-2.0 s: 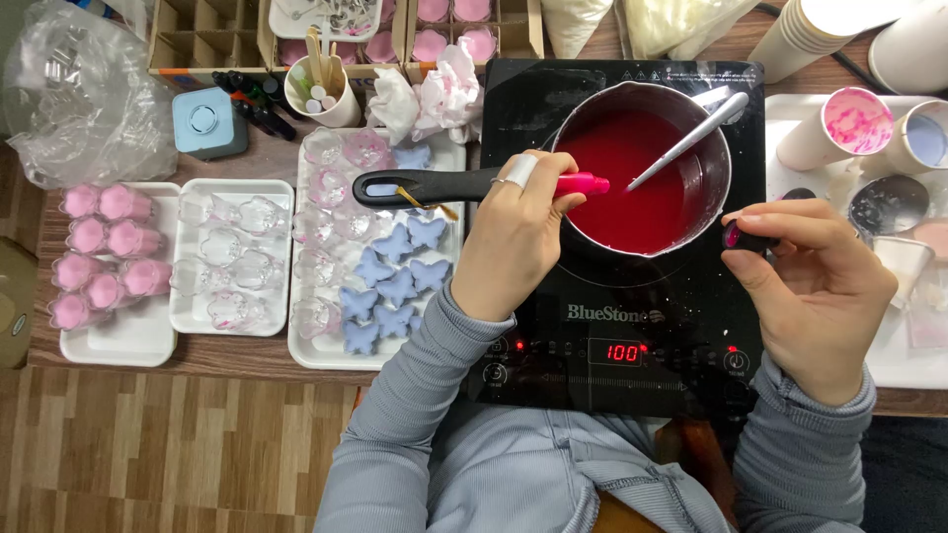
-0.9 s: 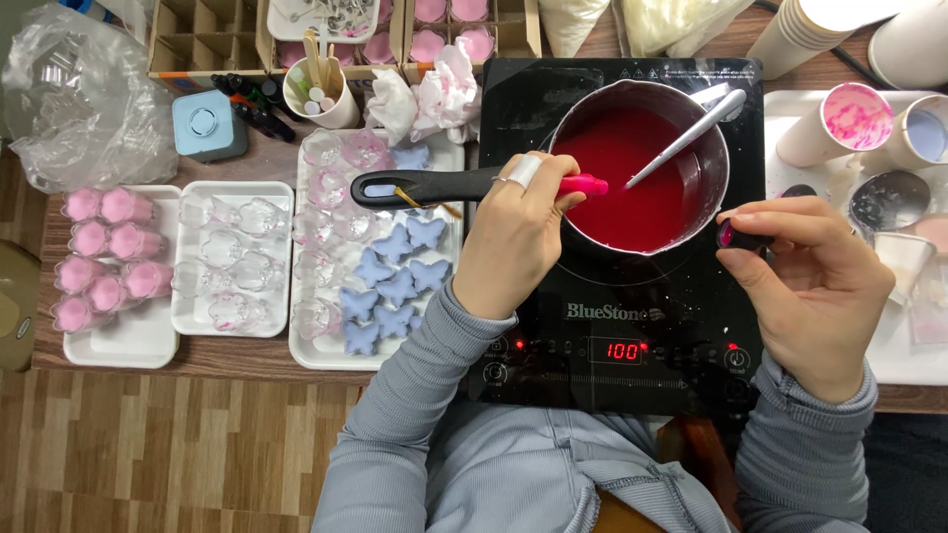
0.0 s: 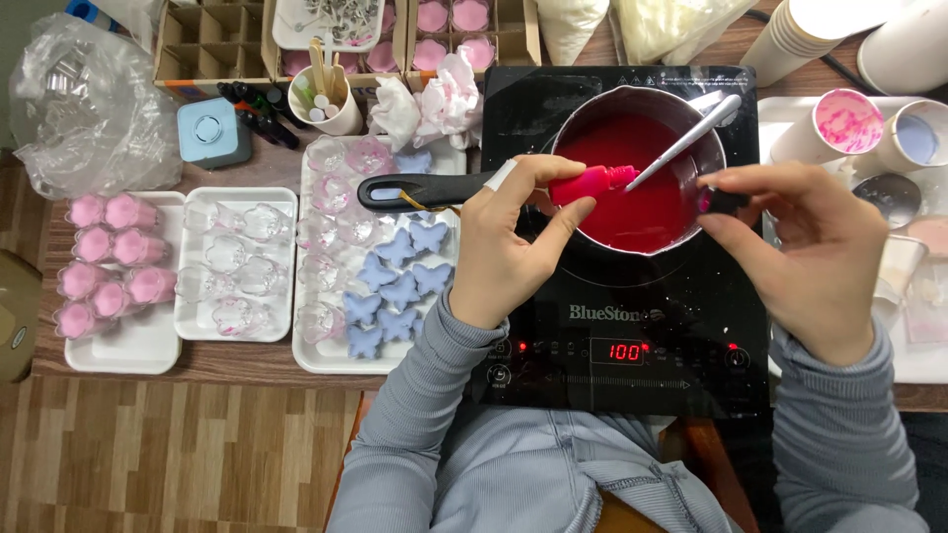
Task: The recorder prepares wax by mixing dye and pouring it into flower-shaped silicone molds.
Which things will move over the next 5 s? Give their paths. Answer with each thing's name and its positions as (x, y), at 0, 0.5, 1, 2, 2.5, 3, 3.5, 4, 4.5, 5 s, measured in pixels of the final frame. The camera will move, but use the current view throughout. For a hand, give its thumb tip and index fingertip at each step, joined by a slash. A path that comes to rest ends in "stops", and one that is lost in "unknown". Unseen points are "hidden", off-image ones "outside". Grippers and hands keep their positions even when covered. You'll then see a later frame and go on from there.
small pink dye bottle: (585, 184) (604, 187) (602, 187) (527, 190) (403, 224) (324, 231) (261, 116) (292, 104) (307, 105) (265, 110)
black bottle cap: (720, 200) (664, 179) (658, 177) (562, 171) (445, 182) (344, 185) (263, 80) (292, 81) (307, 87) hidden
left hand: (589, 203)/(574, 169) (607, 206)/(599, 169) (607, 208)/(595, 173) (544, 200)/(513, 183) (435, 229)/(365, 201) (362, 241)/(302, 214) (325, 256)/(258, 230) (331, 237)/(274, 208) (345, 229)/(288, 195) (351, 232)/(285, 178)
right hand: (709, 221)/(729, 175) (663, 194)/(662, 154) (670, 165)/(660, 156) (563, 195)/(556, 148) (465, 229)/(435, 168) (350, 213)/(345, 174) (266, 97)/(260, 76) (300, 90)/(287, 70) (321, 103)/(313, 90) (295, 103)/(275, 76)

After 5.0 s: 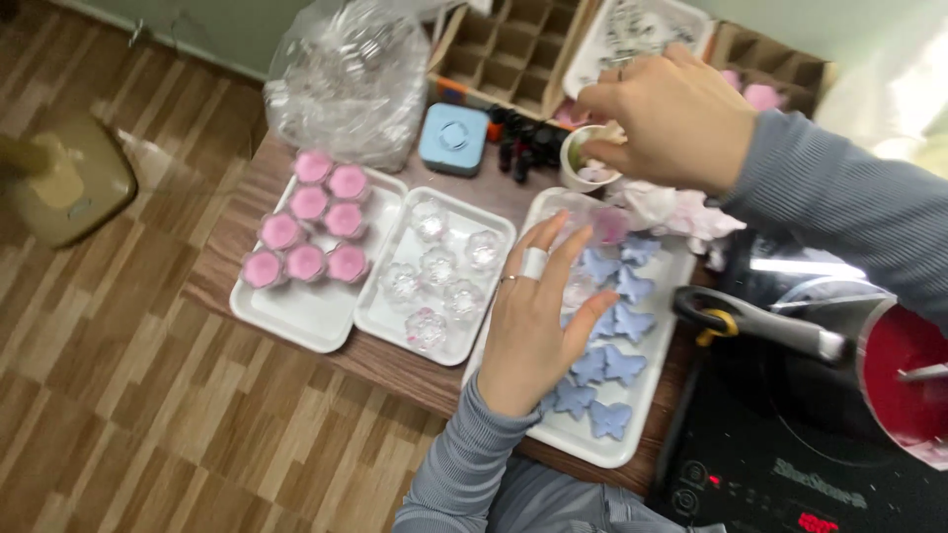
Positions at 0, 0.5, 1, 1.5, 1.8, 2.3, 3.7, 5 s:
long metal spoon: (927, 373) (927, 373) outside (938, 394) outside (932, 449) (942, 408) outside
left hand: (611, 296)/(582, 225) (721, 392)/(731, 317) (723, 352)/(737, 296) (725, 338)/(729, 287) (727, 332)/(723, 286) (725, 331)/(717, 288) (736, 337)/(740, 298) (750, 350)/(751, 296)
right hand: (591, 151)/(583, 119) outside outside (946, 414)/outside outside outside outside outside

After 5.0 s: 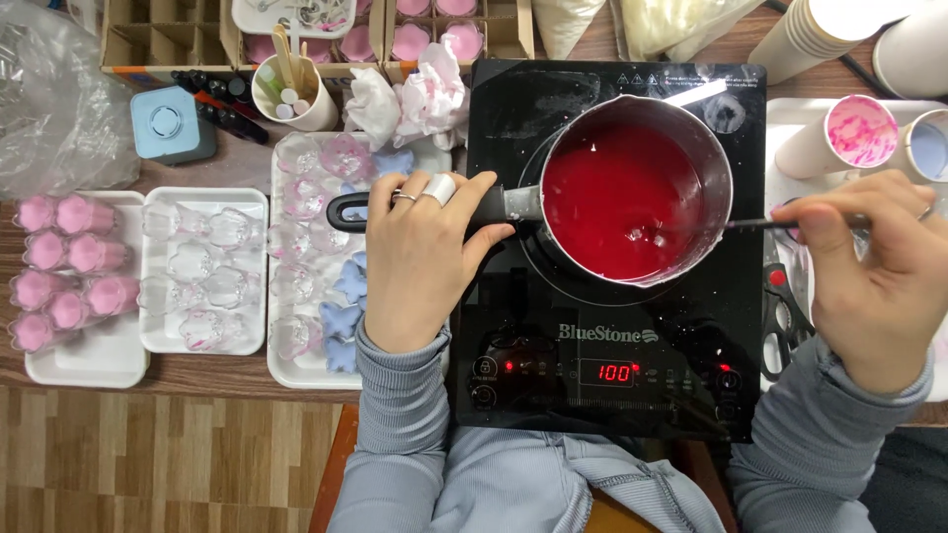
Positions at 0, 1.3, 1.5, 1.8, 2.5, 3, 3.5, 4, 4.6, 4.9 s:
long metal spoon: (741, 225) (716, 200) (732, 193) (744, 190) (736, 186) (690, 193) (709, 176) (727, 168) (726, 202) (708, 218)
right hand: (799, 198)/(790, 220) (867, 178)/(835, 195) (892, 192)/(855, 207) (904, 199)/(861, 211) (843, 164)/(819, 174) (804, 157)/(782, 173) (850, 157)/(820, 176) (868, 179)/(835, 188) (802, 157)/(775, 182) (816, 158)/(788, 184)

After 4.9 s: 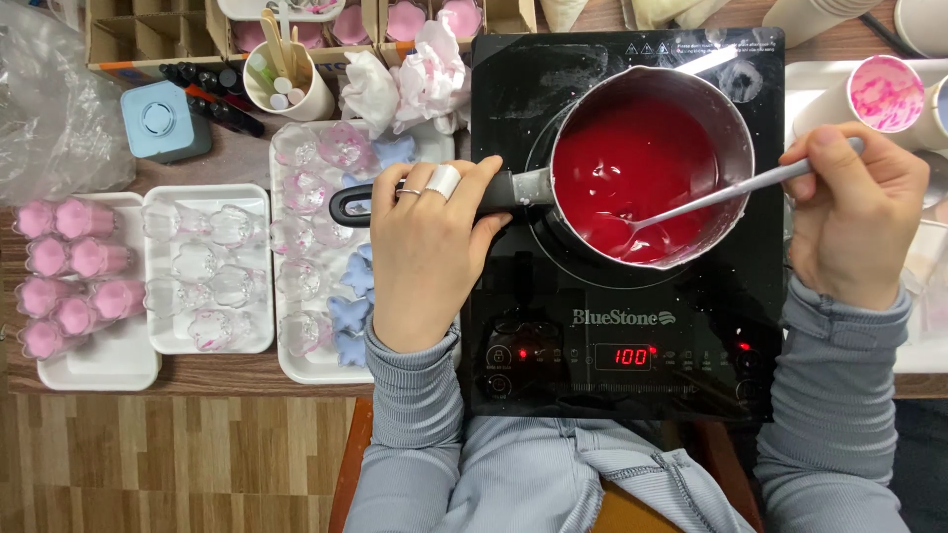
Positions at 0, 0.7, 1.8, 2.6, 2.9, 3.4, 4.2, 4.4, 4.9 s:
long metal spoon: (714, 198) (746, 170) (672, 223) (667, 250) (664, 204) (697, 250) (674, 237) (741, 212) (649, 223)
right hand: (830, 131)/(800, 159) (940, 175)/(871, 197) (709, 212)/(706, 206) (711, 285)/(718, 259) (698, 241)/(715, 215) (743, 288)/(740, 258) (718, 244)/(707, 233) (780, 207)/(783, 203) (685, 230)/(676, 222)

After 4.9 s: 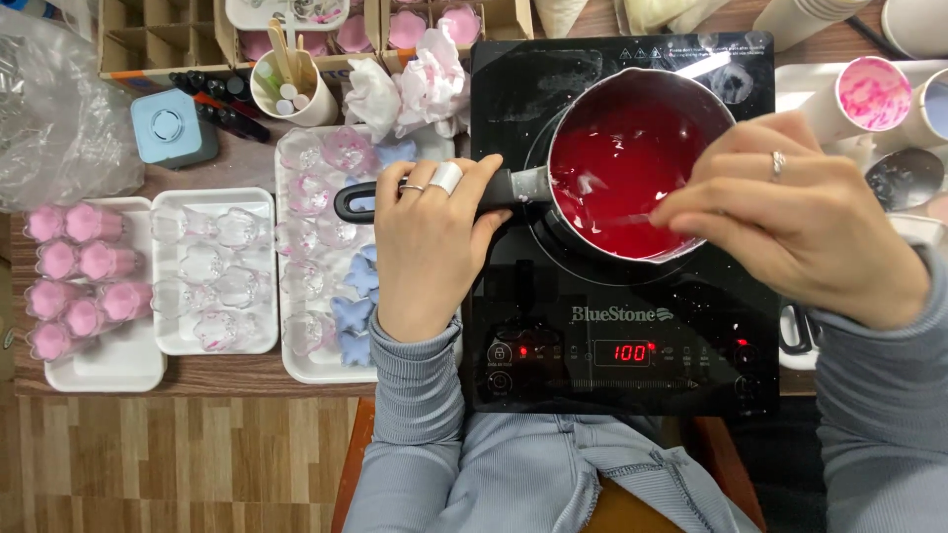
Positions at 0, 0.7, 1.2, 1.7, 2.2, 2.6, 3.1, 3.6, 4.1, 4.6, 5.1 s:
long metal spoon: (640, 219) (627, 195) (703, 176) (632, 230) (660, 151) (685, 236) (646, 166) (705, 134) (651, 143) (707, 77) (632, 232)
right hand: (675, 226)/(666, 218) (636, 232)/(633, 208) (707, 162)/(722, 164) (657, 236)/(651, 231) (680, 147)/(686, 151) (710, 217)/(709, 227) (674, 162)/(664, 156) (806, 102)/(782, 131) (700, 102)/(685, 113) (709, 101)/(705, 112) (650, 242)/(661, 219)

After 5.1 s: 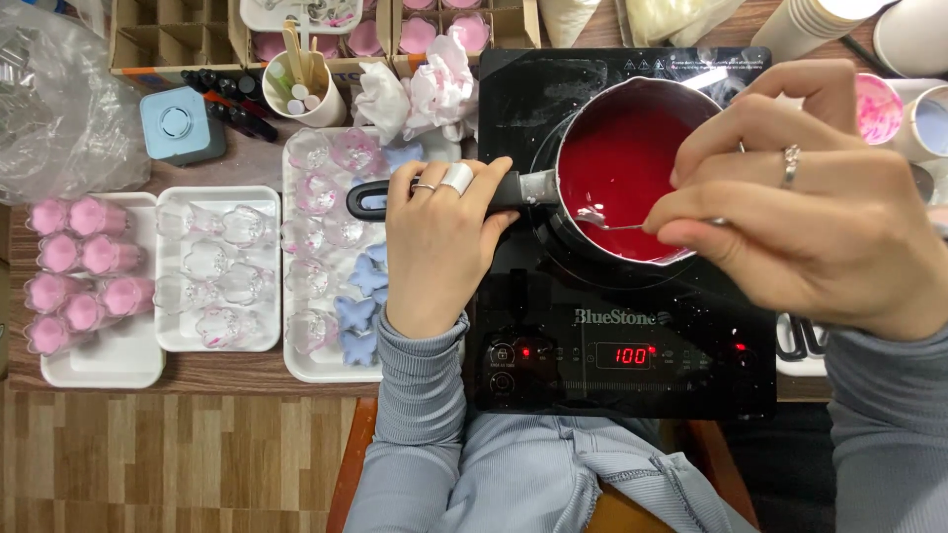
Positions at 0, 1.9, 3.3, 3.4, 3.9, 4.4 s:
long metal spoon: (640, 227) hidden (786, 198) (786, 206) (789, 211) (788, 199)

